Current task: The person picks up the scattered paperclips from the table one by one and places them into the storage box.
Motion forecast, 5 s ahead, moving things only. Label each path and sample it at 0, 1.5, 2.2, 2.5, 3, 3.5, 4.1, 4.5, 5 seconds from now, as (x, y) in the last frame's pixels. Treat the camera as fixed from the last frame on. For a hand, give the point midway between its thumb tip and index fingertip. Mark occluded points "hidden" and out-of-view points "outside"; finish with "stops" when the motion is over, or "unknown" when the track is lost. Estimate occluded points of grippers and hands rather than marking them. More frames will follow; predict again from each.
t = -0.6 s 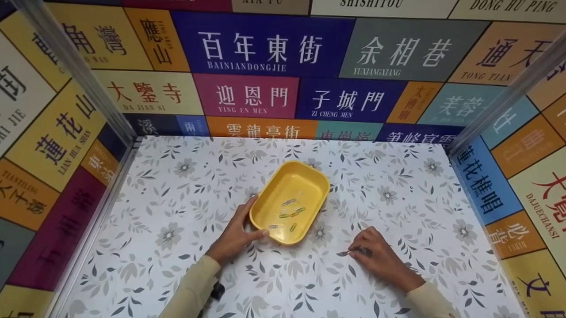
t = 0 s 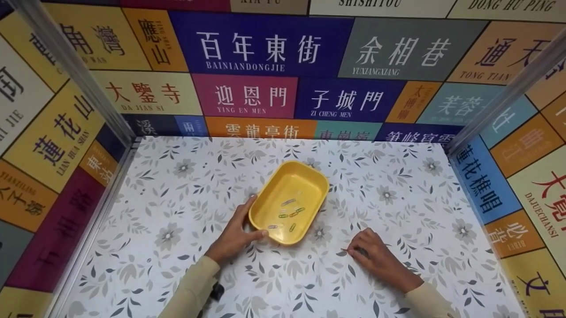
red paperclip: (345, 250) (337, 241) (327, 223) (324, 217) (316, 209) (309, 206) (304, 198) (300, 196) (296, 193)
right hand: (353, 248) (346, 239) (337, 221) (332, 214) (324, 206) (318, 202) (313, 195) (309, 192) (304, 190)

